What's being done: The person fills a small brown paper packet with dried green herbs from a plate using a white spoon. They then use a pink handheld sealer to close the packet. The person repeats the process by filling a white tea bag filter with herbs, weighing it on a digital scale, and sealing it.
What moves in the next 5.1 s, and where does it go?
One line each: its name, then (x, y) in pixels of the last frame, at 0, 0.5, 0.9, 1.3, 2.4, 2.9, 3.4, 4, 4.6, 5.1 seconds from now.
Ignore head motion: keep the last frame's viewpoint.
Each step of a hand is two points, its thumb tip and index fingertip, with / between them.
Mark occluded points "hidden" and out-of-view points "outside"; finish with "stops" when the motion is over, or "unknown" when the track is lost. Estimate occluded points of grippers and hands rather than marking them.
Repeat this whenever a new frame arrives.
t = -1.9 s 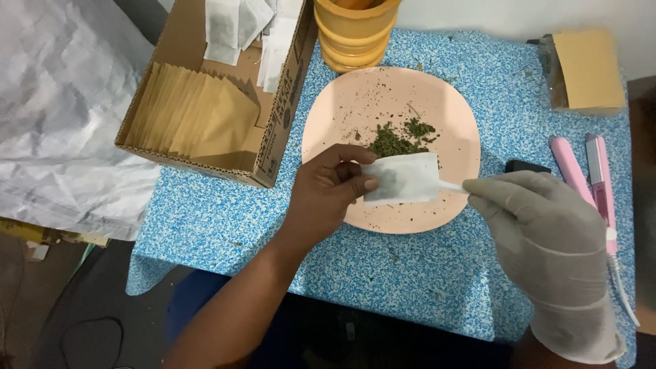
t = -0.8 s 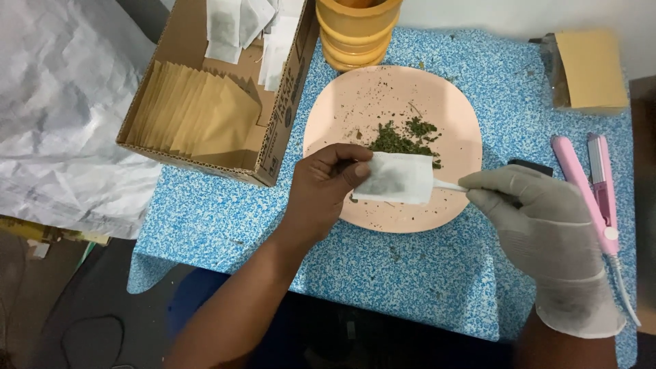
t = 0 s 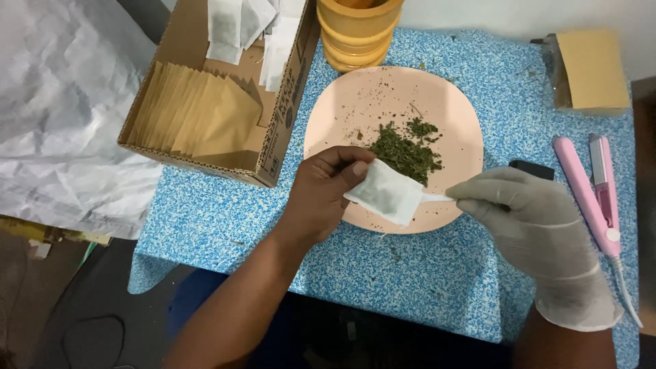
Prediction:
white tea bag filter: (386, 192) (382, 181) (387, 186) (386, 189) (341, 154) (390, 176) (408, 184) (395, 190) (360, 154) (359, 157)
white plastic spoon: (435, 198) (430, 191) (428, 191) (426, 193) (432, 157) (428, 163) stops
left hand: (363, 166)/(369, 156) (357, 161)/(362, 153) (396, 223)/(390, 145) (364, 190)/(384, 150) (370, 177)/(347, 119) (379, 198)/(366, 133) (400, 204)/(404, 166) (403, 206)/(409, 167) (379, 174)/(382, 158) (370, 177)/(376, 155)
right hand: (459, 203)/(451, 193) (454, 196)/(447, 186) (452, 197)/(443, 188) (449, 198)/(440, 190) (456, 170)/(456, 161) (399, 195)/(401, 182) (422, 185)/(430, 164) (412, 191)/(426, 169) (570, 213)/(575, 198) (534, 226)/(549, 210)

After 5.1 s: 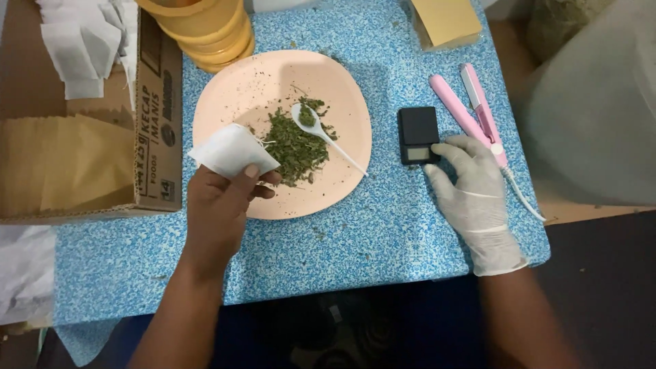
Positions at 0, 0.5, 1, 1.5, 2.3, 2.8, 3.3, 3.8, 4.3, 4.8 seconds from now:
white tea bag filter: (234, 154) (240, 156) (249, 158) (272, 162) (334, 201) (345, 209) (339, 200) (334, 200) (330, 199) (420, 117)
left hand: (250, 170)/(254, 147) (259, 174)/(265, 156) (270, 173)/(274, 158) (291, 187)/(282, 160) (319, 203)/(337, 194) (333, 215)/(335, 202) (334, 219)/(346, 211) (319, 206)/(323, 210) (308, 197)/(317, 204) (300, 195)/(301, 171)
right hand: (430, 164)/(435, 146) (459, 152)/(459, 132) (471, 142)/(473, 119) (451, 149)/(449, 132) (361, 214)/(369, 188) (359, 219)/(360, 211) (349, 220)/(342, 210) (361, 222)/(356, 205) (356, 212)/(360, 185) (436, 132)/(448, 110)

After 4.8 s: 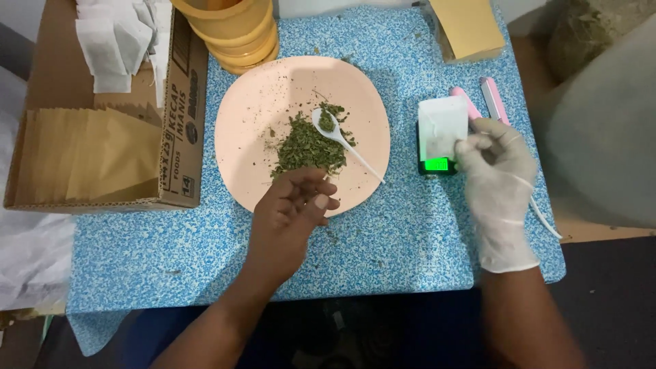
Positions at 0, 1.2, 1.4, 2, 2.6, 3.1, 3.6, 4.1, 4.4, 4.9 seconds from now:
white tea bag filter: (443, 127) (439, 130) (439, 130) (439, 130) (439, 130) (437, 130) (445, 128) (335, 152) (265, 161) (236, 150)
left hand: (321, 197)/(323, 174) (310, 192)/(312, 169) (312, 194)/(313, 171) (312, 195)/(313, 171) (315, 195)/(316, 174) (315, 196)/(317, 173) (311, 194)/(312, 171) (309, 185)/(309, 156) (258, 158)/(262, 147) (215, 147)/(224, 147)
right hand: (458, 143)/(471, 122) (486, 135)/(485, 121) (488, 137)/(487, 122) (489, 136)/(490, 122) (488, 136)/(487, 122) (459, 133)/(468, 125) (470, 131)/(479, 117) (369, 174)/(376, 160) (324, 160)/(323, 141) (348, 147)/(362, 145)

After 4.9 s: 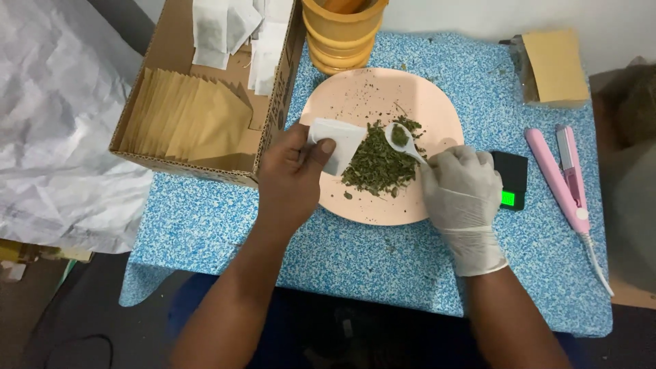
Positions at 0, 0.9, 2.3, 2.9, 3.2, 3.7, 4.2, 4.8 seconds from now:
white tea bag filter: (337, 145) (369, 169) (390, 168) (388, 165) (385, 162) (381, 159) (358, 134) (368, 146)
white plastic spoon: (417, 156) (431, 154) (430, 171) (437, 167) (439, 164) (447, 160) (457, 151) (428, 157)
left hand: (323, 138)/(327, 140) (359, 168)/(349, 177) (369, 181)/(373, 154) (365, 176)/(368, 151) (364, 174)/(365, 149) (360, 171)/(359, 148) (352, 164)/(332, 112) (367, 166)/(366, 147)
right hand: (421, 163)/(435, 163) (458, 170)/(454, 155) (441, 179)/(440, 167) (456, 177)/(451, 161) (459, 178)/(454, 161) (476, 173)/(465, 160) (477, 166)/(472, 153) (441, 166)/(447, 161)

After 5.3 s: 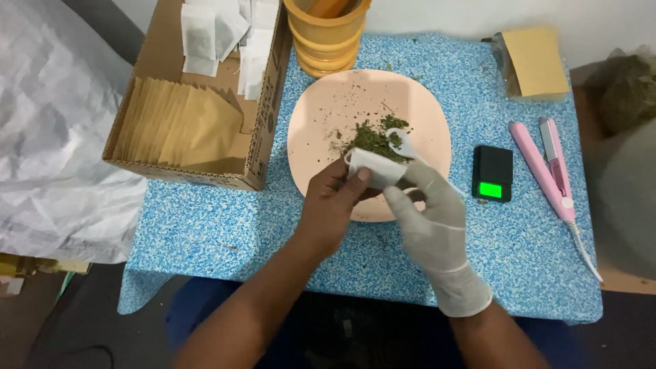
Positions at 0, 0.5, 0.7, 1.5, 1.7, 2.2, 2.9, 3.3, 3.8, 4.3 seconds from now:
white tea bag filter: (376, 169) (391, 181) (396, 185) (390, 195) (386, 193) (387, 197) (449, 209) (513, 161) (510, 163) (506, 164)
left hand: (364, 169)/(375, 161) (370, 180)/(386, 169) (376, 189)/(388, 173) (389, 208)/(388, 182) (385, 206)/(384, 180) (389, 208)/(384, 181) (423, 234)/(418, 220) (415, 224)/(414, 212) (413, 224)/(417, 214) (415, 226)/(419, 215)
right hand: (391, 185)/(393, 172) (400, 185)/(399, 178) (409, 189)/(409, 184) (515, 201)/(513, 182) (533, 202)/(530, 179) (530, 200)/(525, 178) (459, 220)/(472, 194) (524, 170)/(550, 150) (520, 169)/(544, 150) (540, 167)/(545, 154)

